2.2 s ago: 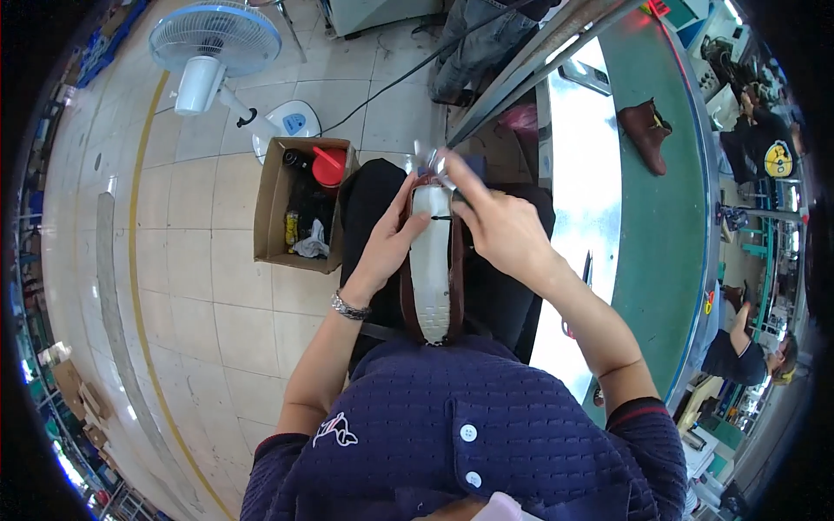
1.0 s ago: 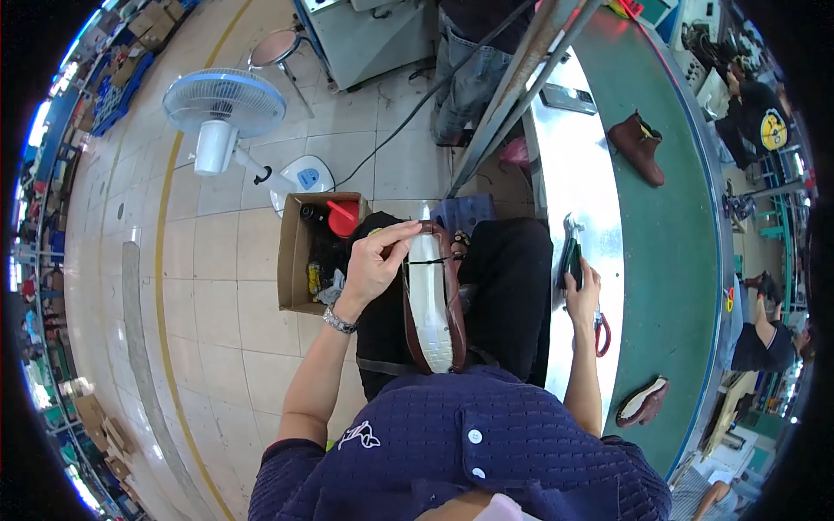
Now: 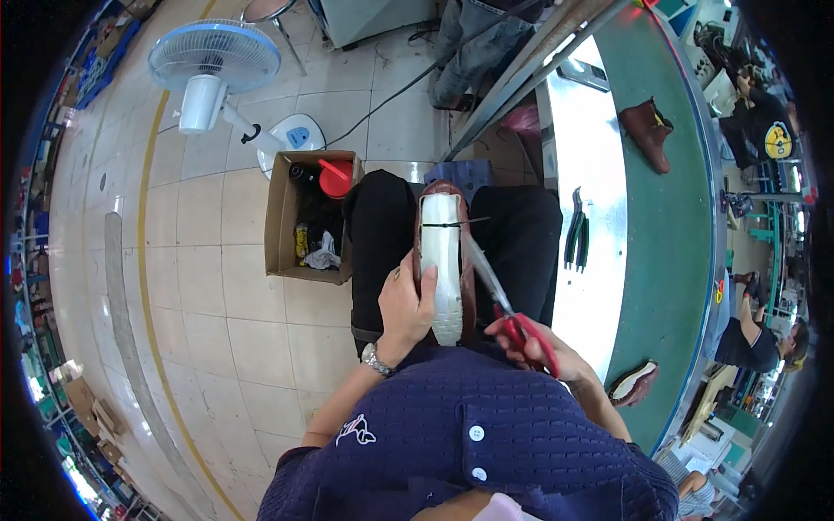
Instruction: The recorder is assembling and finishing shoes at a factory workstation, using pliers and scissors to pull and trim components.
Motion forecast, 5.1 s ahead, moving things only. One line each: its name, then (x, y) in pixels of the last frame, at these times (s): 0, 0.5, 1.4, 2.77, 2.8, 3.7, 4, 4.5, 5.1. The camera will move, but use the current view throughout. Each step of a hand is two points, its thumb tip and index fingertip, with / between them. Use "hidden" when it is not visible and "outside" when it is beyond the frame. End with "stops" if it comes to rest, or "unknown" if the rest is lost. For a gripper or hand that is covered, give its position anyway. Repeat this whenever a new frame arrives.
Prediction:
brown leather ankle boot: (444, 262) (461, 250) (432, 255) (384, 249) (384, 249) (469, 172) (489, 174) (482, 203) (481, 213)
green-handled lasting pliers: (576, 231) (576, 231) (576, 231) (570, 220) (567, 217) (578, 263) (590, 238) (562, 228) (554, 242)
red-handled scissors: (508, 313) (469, 293) (585, 304) stops
left hand: (433, 269)/(416, 249) (434, 266)/(420, 248) (450, 237)/(444, 228) (284, 229)/(266, 215) (288, 231)/(268, 216) (503, 159)/(500, 141) (515, 145)/(501, 145) (505, 235)/(521, 168) (506, 243)/(521, 196)
right hand: (533, 340)/(491, 333) (477, 303)/(483, 333) (575, 308)/(586, 310) (545, 237)/(571, 225) (543, 235)/(571, 223) (567, 255)/(559, 249) (577, 247)/(580, 223) (546, 237)/(540, 199) (539, 260)/(550, 217)

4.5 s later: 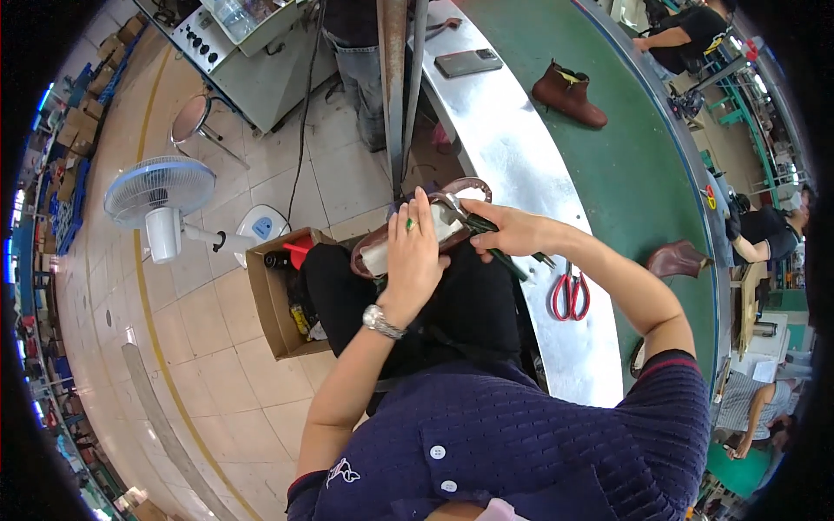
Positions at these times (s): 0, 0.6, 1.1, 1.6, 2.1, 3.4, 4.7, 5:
brown leather ankle boot: (424, 231) (427, 239) (429, 234) (432, 231) (430, 232) (431, 225) (402, 300) (408, 302)
green-handled lasting pliers: (480, 228) (478, 245) (469, 215) (471, 207) (455, 207) (424, 230) (431, 298) (411, 315)
left hand: (440, 255)/(420, 191) (445, 262)/(433, 215) (444, 254)/(433, 216) (448, 251)/(435, 214) (445, 249)/(436, 225) (397, 266)/(378, 226) (381, 321)/(360, 304) (357, 322)/(352, 316)
right hand: (472, 242)/(459, 208) (479, 264)/(472, 220) (474, 230)/(464, 192) (477, 218)/(474, 176) (466, 230)/(459, 182) (433, 248)/(419, 200) (449, 315)/(428, 275) (440, 328)/(406, 294)

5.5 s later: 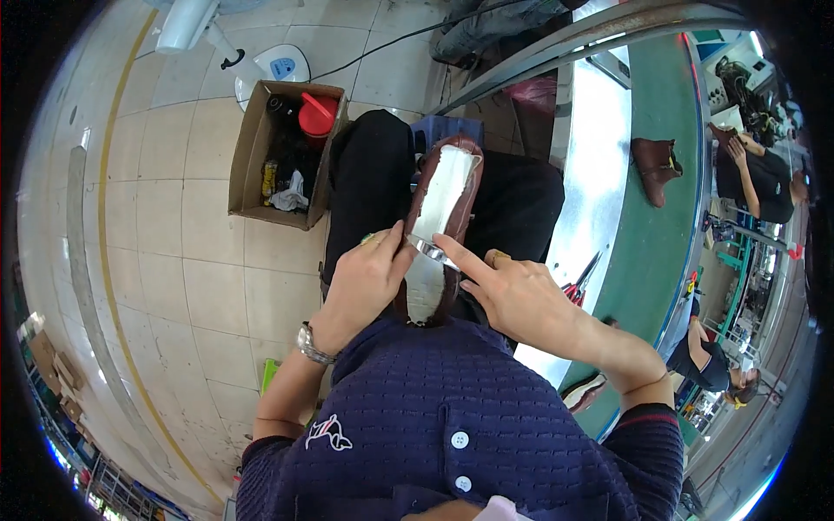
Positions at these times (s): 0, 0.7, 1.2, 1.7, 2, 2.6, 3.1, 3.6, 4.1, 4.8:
brown leather ankle boot: (438, 228) (438, 231) (436, 234) (437, 231) (437, 229) (434, 227) (432, 225) (434, 223) (435, 234) (459, 247)
green-handled lasting pliers: (457, 266) (466, 204) (464, 198) (451, 224) (453, 231) (445, 262) (423, 303) (423, 307) (478, 187) (525, 302)
left hand: (411, 254)/(400, 221) (437, 205)/(434, 182) (438, 208)/(435, 181) (439, 246)/(427, 188) (415, 241)/(418, 215) (416, 258)/(402, 206) (422, 292)/(398, 216) (417, 310)/(395, 209) (446, 211)/(433, 180) (443, 312)/(442, 202)
right hand: (472, 284)/(443, 235) (488, 240)/(453, 174) (483, 213)/(449, 163) (465, 237)/(429, 186) (466, 246)/(433, 198) (467, 271)/(421, 228) (453, 295)/(400, 270) (451, 302)/(398, 277) (477, 201)/(447, 150) (503, 310)/(496, 300)

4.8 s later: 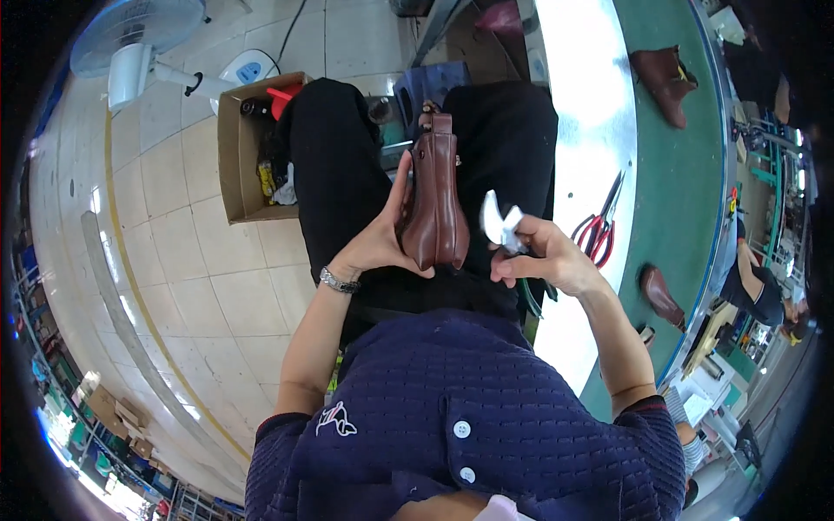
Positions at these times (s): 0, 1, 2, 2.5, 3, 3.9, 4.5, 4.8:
brown leather ankle boot: (435, 195) (426, 225) (435, 236) (436, 215) (439, 218) (433, 204) (444, 218) (441, 220)
green-handled lasting pliers: (513, 247) (486, 288) (497, 295) (531, 237) (585, 180) (596, 183) stops
left hand: (433, 276)/(404, 150) (452, 199)/(428, 187) (442, 196)/(435, 196) (431, 156)/(439, 173) (426, 165)/(433, 173) (423, 145)/(430, 166) (429, 168)/(431, 172) (446, 295)/(399, 173)
right hand: (499, 261)/(491, 250) (451, 299)/(472, 307) (464, 285)/(504, 325) (509, 220)/(519, 258) (570, 178)/(579, 151) (464, 284)/(455, 204) (436, 283)/(463, 211) (437, 288)/(459, 218)

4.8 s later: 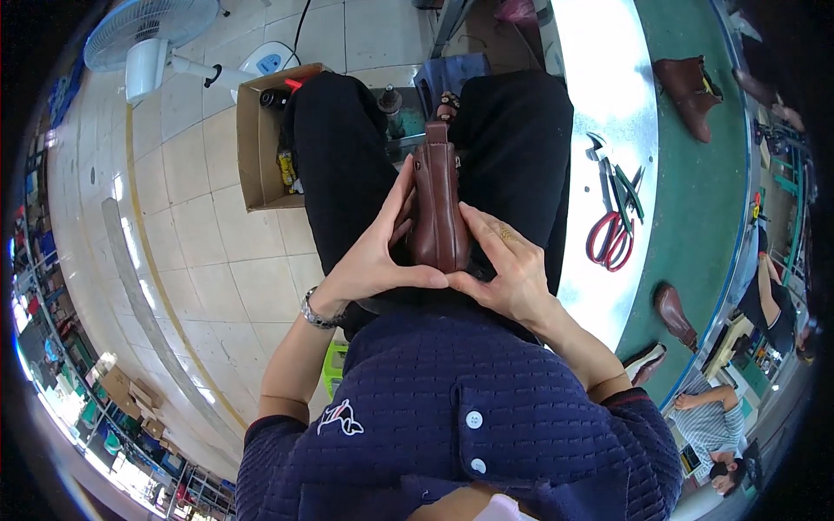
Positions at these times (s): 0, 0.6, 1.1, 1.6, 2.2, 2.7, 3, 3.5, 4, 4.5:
brown leather ankle boot: (438, 204) (435, 212) (453, 182) (482, 88) (629, 174) (692, 252) stops
brown leather ankle boot: (687, 95) (687, 95) (687, 95) (687, 95) (687, 95) (687, 95) (690, 109) (708, 140) (471, 173) (454, 198)
left hand: (447, 285)/(406, 159) (469, 286)/(409, 171) (461, 245)/(424, 138) (494, 162)/(450, 23) (516, 201)/(537, 132) (471, 192)/(482, 152) (461, 191)/(472, 149) (484, 210)/(485, 143) (465, 250)/(441, 121) (454, 267)/(427, 155)
right hand: (441, 278)/(466, 207) (459, 277)/(464, 213) (457, 264)/(487, 184) (497, 206)/(564, 94) (624, 214)/(654, 200) (677, 124)/(697, 126) (672, 61)/(687, 72) (756, 154)/(746, 163) (508, 82)/(508, 113) (474, 134)/(465, 136)

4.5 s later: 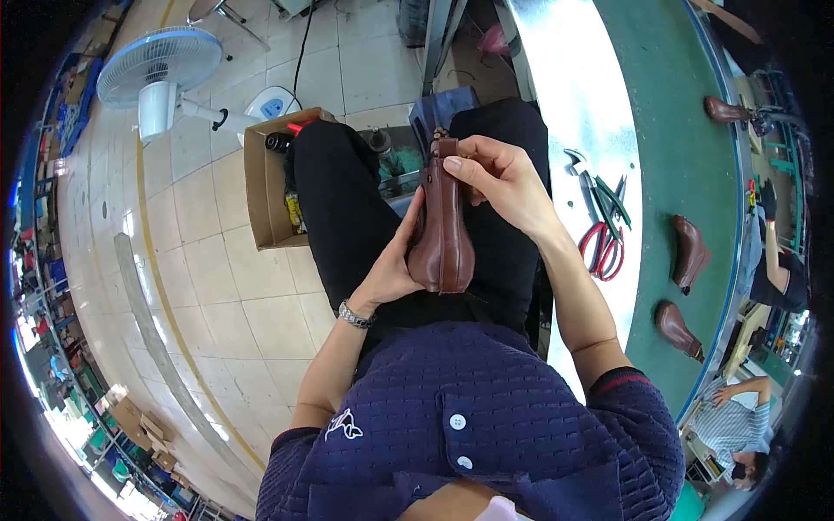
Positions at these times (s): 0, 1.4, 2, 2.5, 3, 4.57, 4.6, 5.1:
brown leather ankle boot: (442, 224) (411, 194) (411, 191) (414, 192) (414, 184) (425, 182) (427, 176) (433, 227)
green-handled lasting pliers: (597, 188) (467, 143) (427, 137) (427, 137) (381, 90) (486, 138) (482, 139) (479, 225)
left hand: (448, 289)/(416, 187) (396, 165)/(379, 140) (372, 124)/(377, 102) (373, 115)/(378, 101) (377, 117)/(374, 96) (438, 251)/(393, 161) (443, 260)/(393, 161) (421, 288)/(407, 173)
right hand: (449, 163)/(444, 166) (480, 180)/(465, 132) (448, 171)/(432, 120) (451, 171)/(427, 116) (424, 116)/(379, 56) (451, 214)/(463, 128) (450, 221)/(463, 131) (443, 300)/(454, 226)

